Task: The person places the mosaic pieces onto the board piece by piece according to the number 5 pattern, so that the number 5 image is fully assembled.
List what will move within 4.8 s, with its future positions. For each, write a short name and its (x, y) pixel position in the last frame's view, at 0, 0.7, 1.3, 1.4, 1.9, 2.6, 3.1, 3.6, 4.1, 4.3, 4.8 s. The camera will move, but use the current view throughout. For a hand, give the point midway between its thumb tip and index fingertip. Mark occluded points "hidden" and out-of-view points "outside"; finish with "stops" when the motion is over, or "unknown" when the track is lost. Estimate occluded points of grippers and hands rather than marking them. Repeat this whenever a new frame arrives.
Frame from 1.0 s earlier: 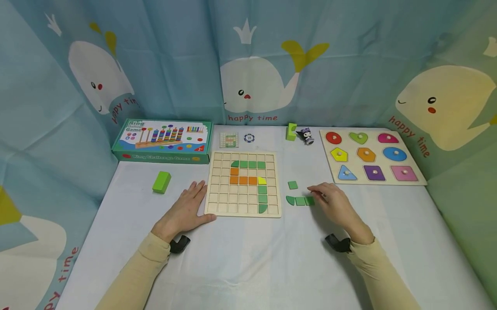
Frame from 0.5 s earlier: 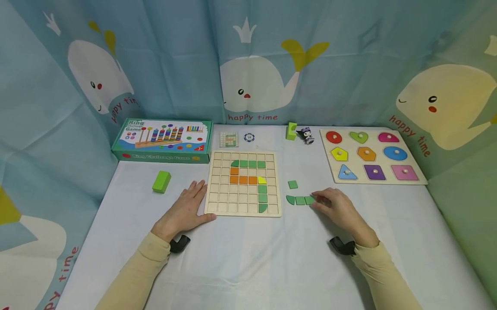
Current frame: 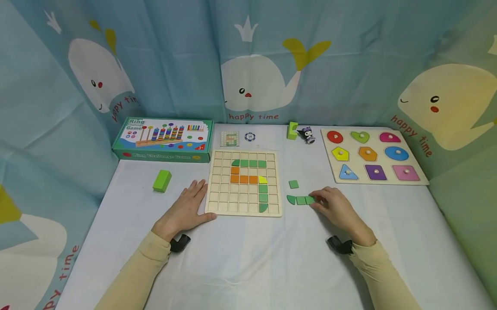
green square mosaic tile: (310, 200) (309, 197) (283, 195) (279, 195) (261, 199) (254, 206) stops
right hand: (320, 201) (320, 198) (294, 196) (289, 196) (272, 202) (264, 208) (264, 209) (271, 205) (307, 191) (311, 195) (310, 202)

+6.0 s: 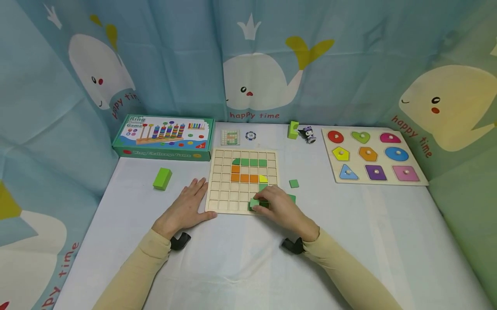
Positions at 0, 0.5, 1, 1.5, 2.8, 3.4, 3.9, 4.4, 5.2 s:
green square mosaic tile: (255, 202) (245, 205) stops
green quarter-circle mosaic tile: (293, 198) (293, 198) (293, 198) (293, 198) (291, 197) (287, 195) (275, 195) (259, 200) (238, 201)
right hand: (263, 204) (254, 206) (252, 208) (257, 205) (300, 198) (297, 198) (284, 198) (268, 202) (246, 202)

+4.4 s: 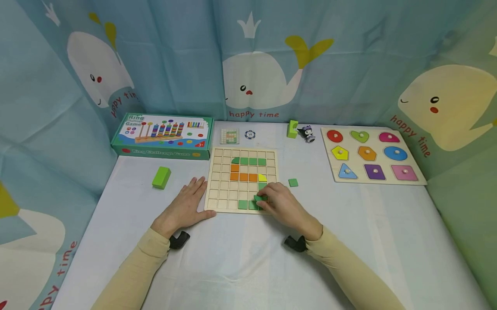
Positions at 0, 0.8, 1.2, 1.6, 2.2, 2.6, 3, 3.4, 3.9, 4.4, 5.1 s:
green quarter-circle mosaic tile: (258, 199) (237, 200) (233, 203) stops
green square mosaic tile: (293, 183) (293, 183) (293, 183) (293, 183) (293, 183) (293, 183) (293, 183) (293, 183) (293, 183) (286, 182) (255, 185)
right hand: (267, 201) (246, 201) (241, 206) (240, 206) (242, 207) (260, 198) (297, 185) (306, 185) (303, 185) (296, 183) (264, 188)

